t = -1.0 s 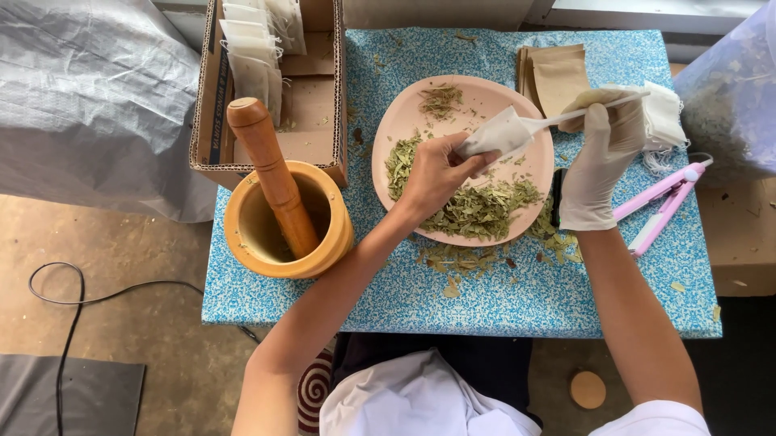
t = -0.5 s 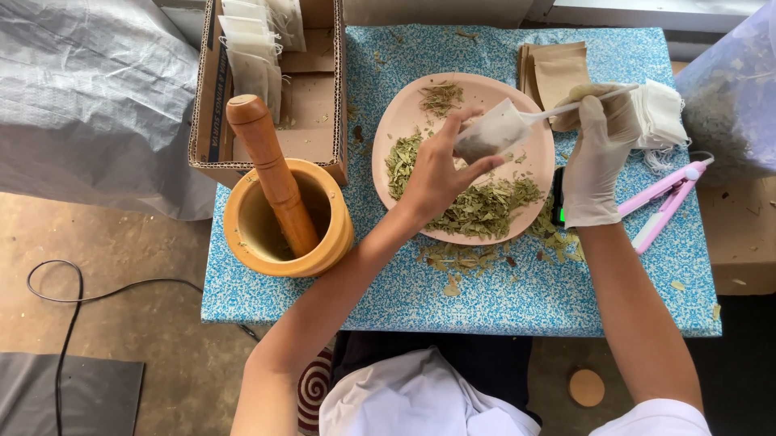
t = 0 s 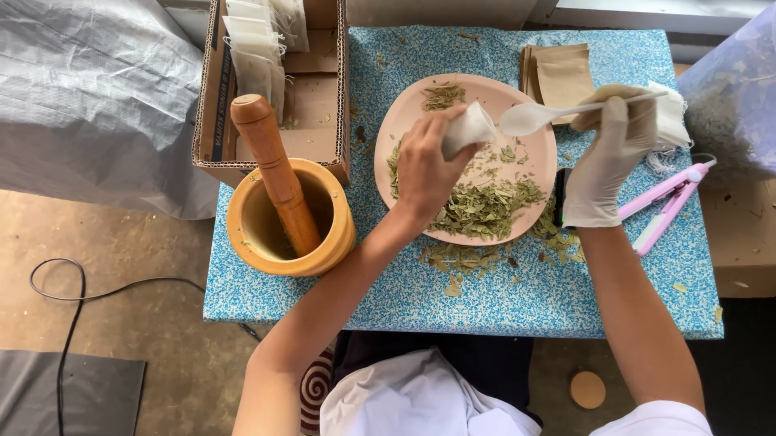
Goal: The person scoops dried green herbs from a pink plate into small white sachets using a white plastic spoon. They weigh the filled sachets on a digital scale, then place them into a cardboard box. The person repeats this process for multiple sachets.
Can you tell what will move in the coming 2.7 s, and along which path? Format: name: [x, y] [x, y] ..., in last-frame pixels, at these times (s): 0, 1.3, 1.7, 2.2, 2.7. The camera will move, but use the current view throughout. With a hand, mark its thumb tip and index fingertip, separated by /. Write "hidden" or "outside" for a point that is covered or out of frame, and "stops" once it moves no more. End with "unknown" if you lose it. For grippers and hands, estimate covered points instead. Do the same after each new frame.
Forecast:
small white sachet: [468, 128] [448, 119] [447, 119] [451, 121] [455, 124]
white plastic spoon: [565, 113] [493, 145] [484, 156] [514, 138] [509, 144]
left hand: [481, 144]/[462, 108] [469, 129]/[440, 101] [468, 129]/[439, 101] [473, 133]/[445, 105] [477, 134]/[448, 106]
right hand: [607, 96]/[593, 96] [518, 128]/[510, 119] [498, 143]/[490, 141] [535, 119]/[522, 120] [528, 124]/[520, 124]

